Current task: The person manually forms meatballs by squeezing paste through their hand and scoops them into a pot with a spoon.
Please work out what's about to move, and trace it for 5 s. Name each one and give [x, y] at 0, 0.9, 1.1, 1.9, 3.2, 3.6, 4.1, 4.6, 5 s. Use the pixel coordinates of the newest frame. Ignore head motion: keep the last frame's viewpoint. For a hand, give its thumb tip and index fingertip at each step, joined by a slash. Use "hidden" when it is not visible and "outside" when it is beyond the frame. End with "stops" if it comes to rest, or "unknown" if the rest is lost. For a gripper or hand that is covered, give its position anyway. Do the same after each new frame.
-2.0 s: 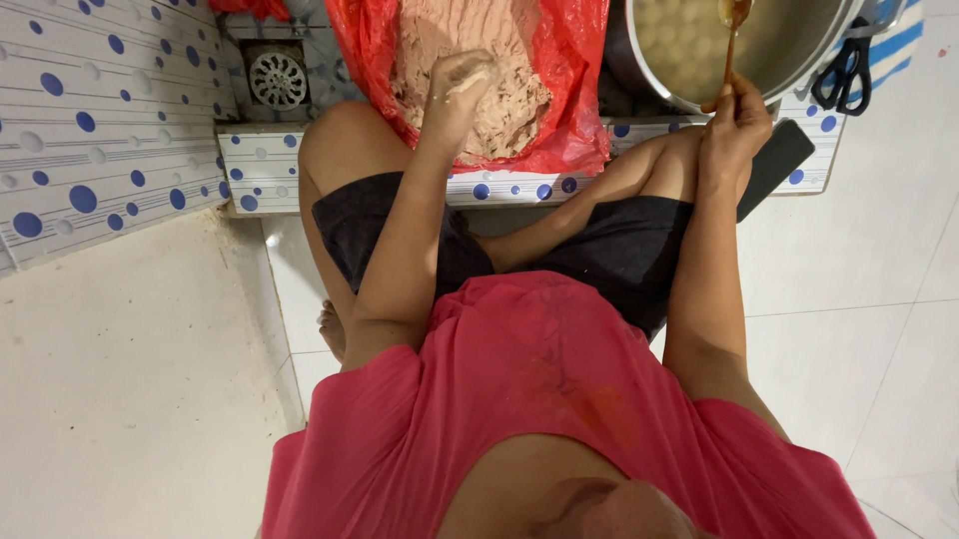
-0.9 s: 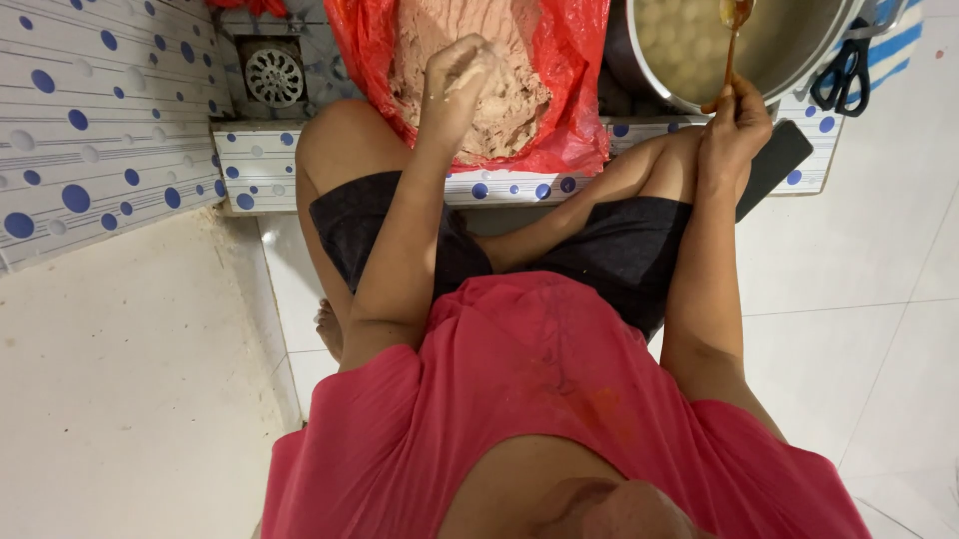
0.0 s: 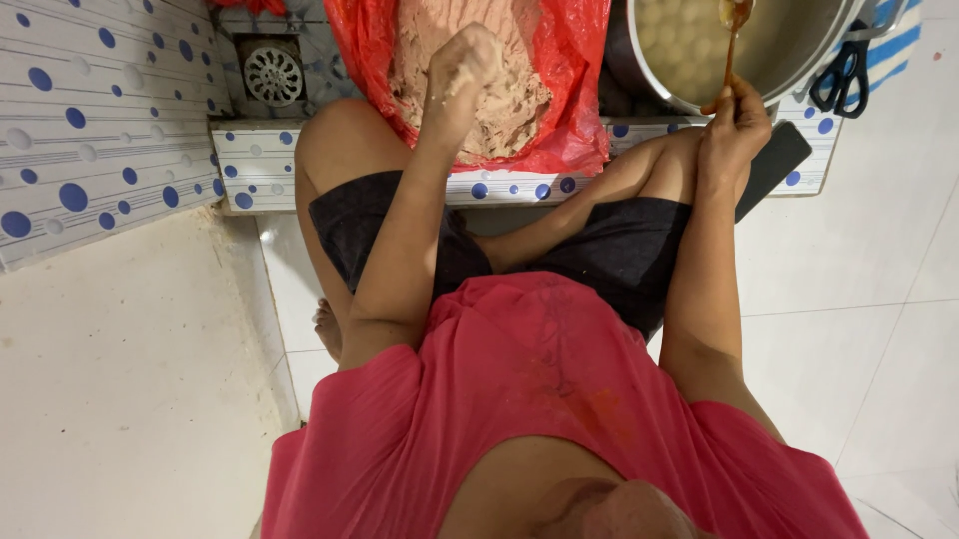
gold spoon: [731, 45] [731, 44] [732, 45] [733, 45] [694, 41] [567, 59] [521, 66] [530, 114] [717, 42]
meat paste ball: [481, 52] [478, 46] [482, 55] [480, 48] [485, 61] [486, 63] [478, 54] [490, 77] hidden
left hand: [492, 57]/[488, 72] [535, 74]/[500, 54] [511, 43]/[495, 76] [535, 66]/[503, 57] [536, 74]/[517, 43] [520, 84]/[510, 64] [517, 68]/[503, 70] [514, 61]/[505, 68] [501, 51]/[486, 65]
right hand: [731, 90]/[727, 72] [731, 89]/[729, 72] [731, 89]/[728, 73] [732, 90]/[726, 73] [700, 86]/[698, 70] [617, 107]/[604, 79] [578, 115]/[558, 84] [573, 142]/[559, 149] [725, 62]/[714, 68]

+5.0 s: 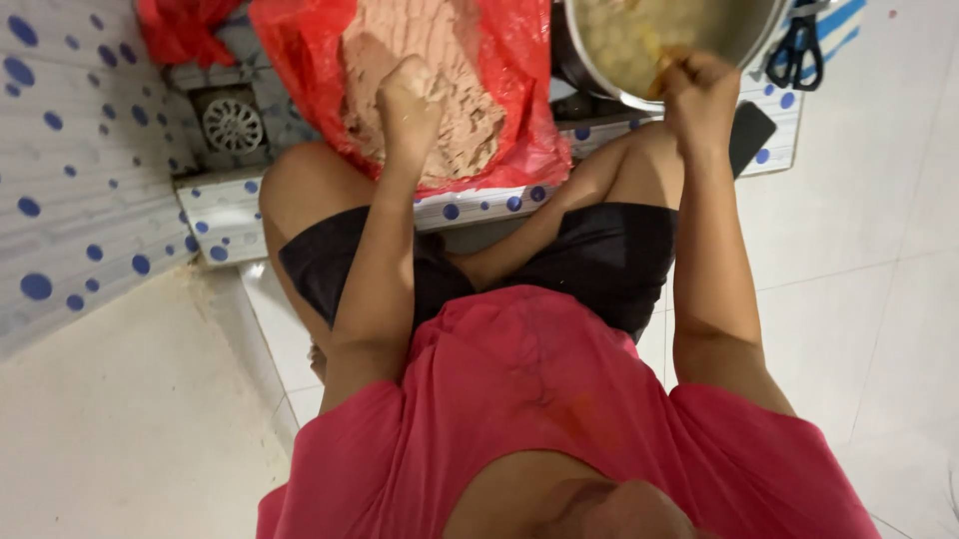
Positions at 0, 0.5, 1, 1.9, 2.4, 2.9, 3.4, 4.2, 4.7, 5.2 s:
gold spoon: [652, 42] outside [663, 13] [663, 35] [657, 36] [656, 34] [654, 35] stops
meat paste ball: hidden hidden hidden hidden [388, 103] [407, 90] [408, 94] [422, 101] [408, 98] [421, 97]
left hand: [443, 78]/[429, 94] [433, 66]/[410, 85] [450, 96]/[427, 63] [393, 97]/[407, 75] [419, 94]/[398, 71] [417, 99]/[422, 104] [439, 99]/[430, 77] [448, 91]/[445, 88] [453, 106]/[430, 103] [457, 116]/[439, 77]
right hand: [662, 60]/[654, 67] [709, 11]/outside [679, 38]/[671, 25] [670, 67]/[665, 52] [665, 67]/[660, 51] [664, 65]/[659, 50] [661, 65]/[656, 52] stops

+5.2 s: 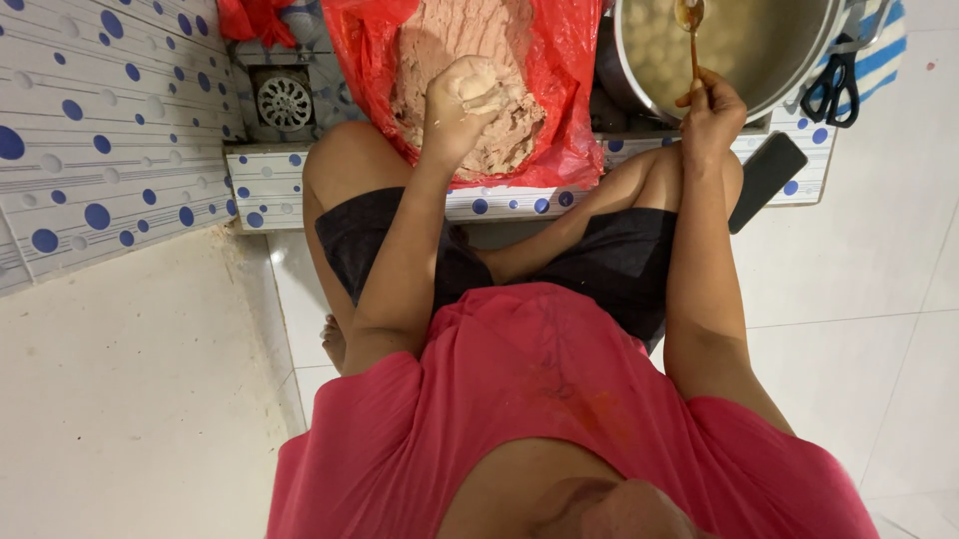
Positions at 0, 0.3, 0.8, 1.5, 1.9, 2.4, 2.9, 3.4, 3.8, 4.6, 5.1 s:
gold spoon: [694, 48] [693, 47] [693, 48] [702, 48] [581, 73] [514, 90] [525, 117] [725, 63] [771, 60] [719, 60] [709, 58]
meat paste ball: [474, 82] [466, 89] [476, 86] [476, 89] [480, 94] [477, 90] [490, 94] hidden hidden hidden hidden
left hand: [504, 105]/[494, 65] [505, 92]/[485, 97] [509, 102]/[498, 68] [491, 92]/[495, 109] [521, 108]/[504, 86] [515, 100]/[505, 97] [495, 102]/[503, 86] [492, 81]/[481, 96] [493, 81]/[474, 92] [466, 122]/[482, 92] [460, 92]/[468, 70]
right hand: [698, 79]/[694, 67] [698, 79]/[693, 67] [699, 80]/[695, 66] [711, 91]/[702, 78] [618, 122]/[612, 99] [564, 133]/[552, 112] [558, 146]/[543, 142] [729, 98]/[713, 96] [779, 62]/[772, 48] [720, 89]/[719, 73] [711, 91]/[711, 74]

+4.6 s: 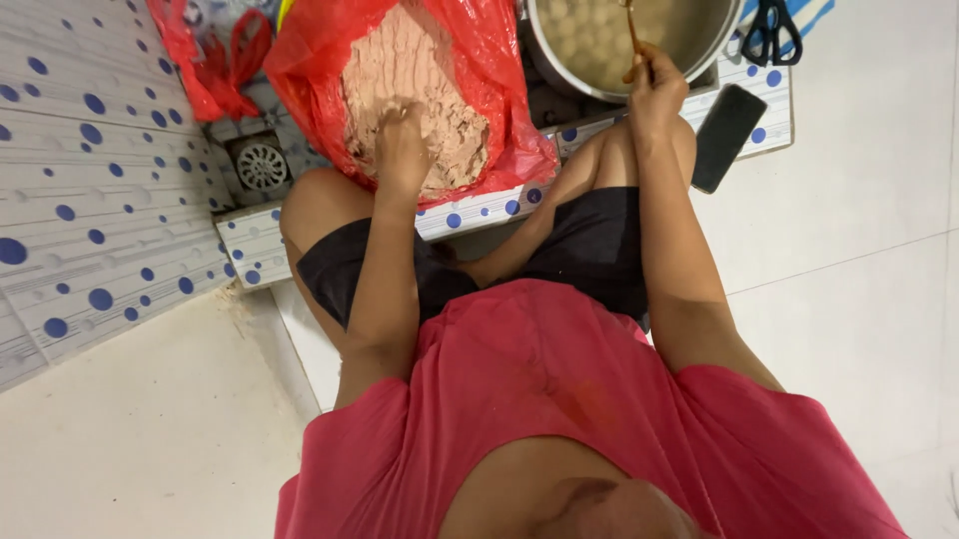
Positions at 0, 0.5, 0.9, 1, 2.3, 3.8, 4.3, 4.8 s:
gold spoon: [632, 30] [623, 31] [621, 32] [620, 35] [618, 38] stops
meat paste ball: hidden hidden [384, 117] [389, 116] [401, 111] [413, 120] [414, 130] [422, 121]
left hand: [414, 143]/[421, 113] [397, 117]/[402, 96] [409, 110]/[379, 86] [417, 116]/[387, 91] [431, 100]/[424, 106] [458, 124]/[429, 105] [421, 109]/[431, 144] [459, 129]/[437, 114]
right hand: [641, 56]/[636, 42] [634, 60]/[629, 45] [633, 63]/[627, 48] [632, 65]/[626, 51] [631, 69]/[624, 55] stops

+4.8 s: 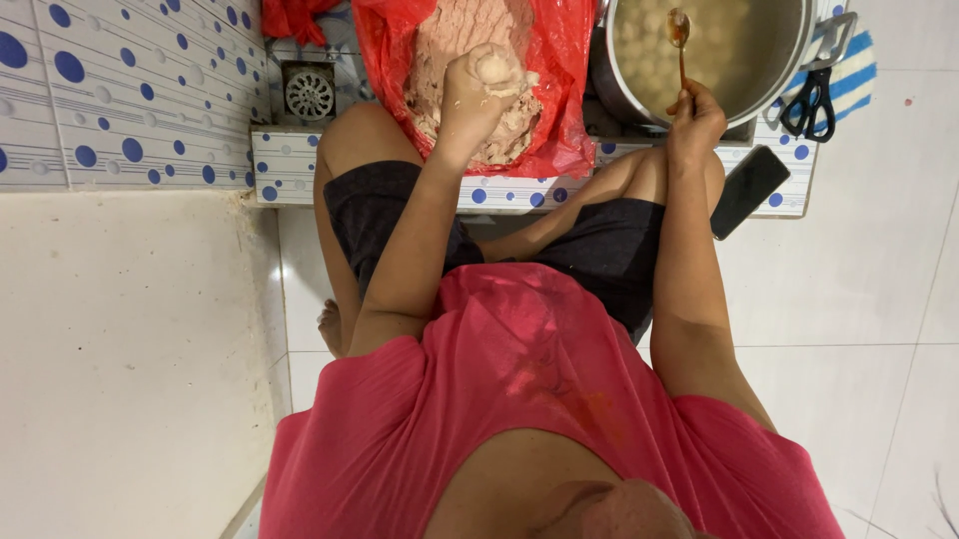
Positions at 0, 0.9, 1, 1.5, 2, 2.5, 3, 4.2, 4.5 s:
gold spoon: [680, 58] [623, 57] [590, 64] [530, 89] [537, 121] [699, 94] [725, 92] [547, 162] [641, 109]
meat paste ball: [496, 67] [501, 74] [501, 77] [488, 78] [508, 98] [687, 61] hidden hidden hidden
left hand: [527, 87]/[513, 64] [542, 91]/[525, 66] [539, 96]/[522, 69] [522, 95]/[516, 87] [507, 104]/[511, 92] [493, 111]/[499, 97] [506, 110]/[506, 98] [501, 103]/[510, 116] [471, 82]/[459, 68]
right hand: [686, 90]/[682, 77] [649, 97]/[645, 76] [623, 107]/[612, 87] [570, 127]/[557, 105] [563, 145]/[554, 144] [711, 117]/[702, 111] [729, 106]/[723, 91] [579, 186]/[566, 187] [658, 143]/[646, 144]

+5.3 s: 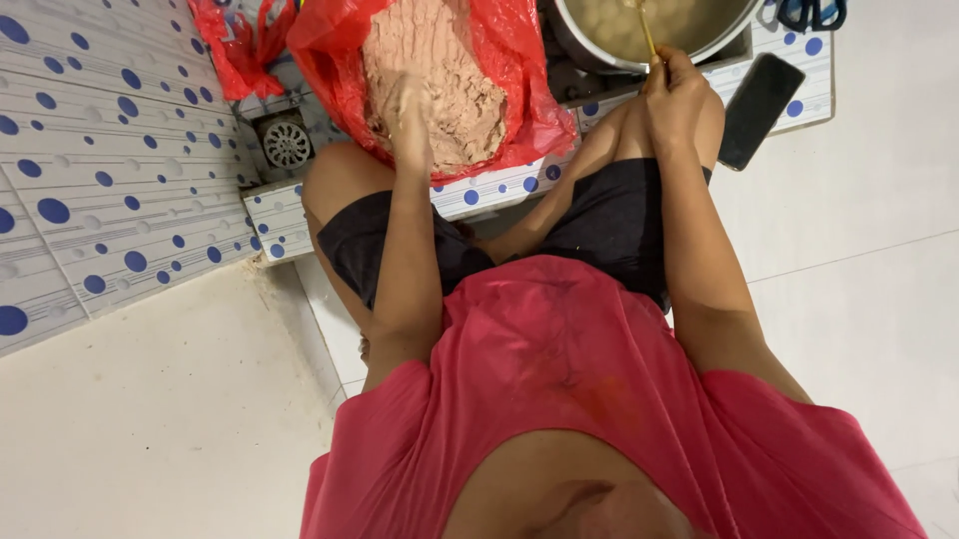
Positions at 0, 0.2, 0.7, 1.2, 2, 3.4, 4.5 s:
meat paste ball: [405, 93] [413, 92] [416, 93] [431, 96] [425, 95] [433, 93] [435, 92]
left hand: [413, 79]/[423, 80] [442, 86]/[431, 72] [448, 95]/[432, 81] [452, 82]/[450, 83] [430, 71]/[442, 104] [462, 104]/[447, 85] [466, 101]/[450, 84]

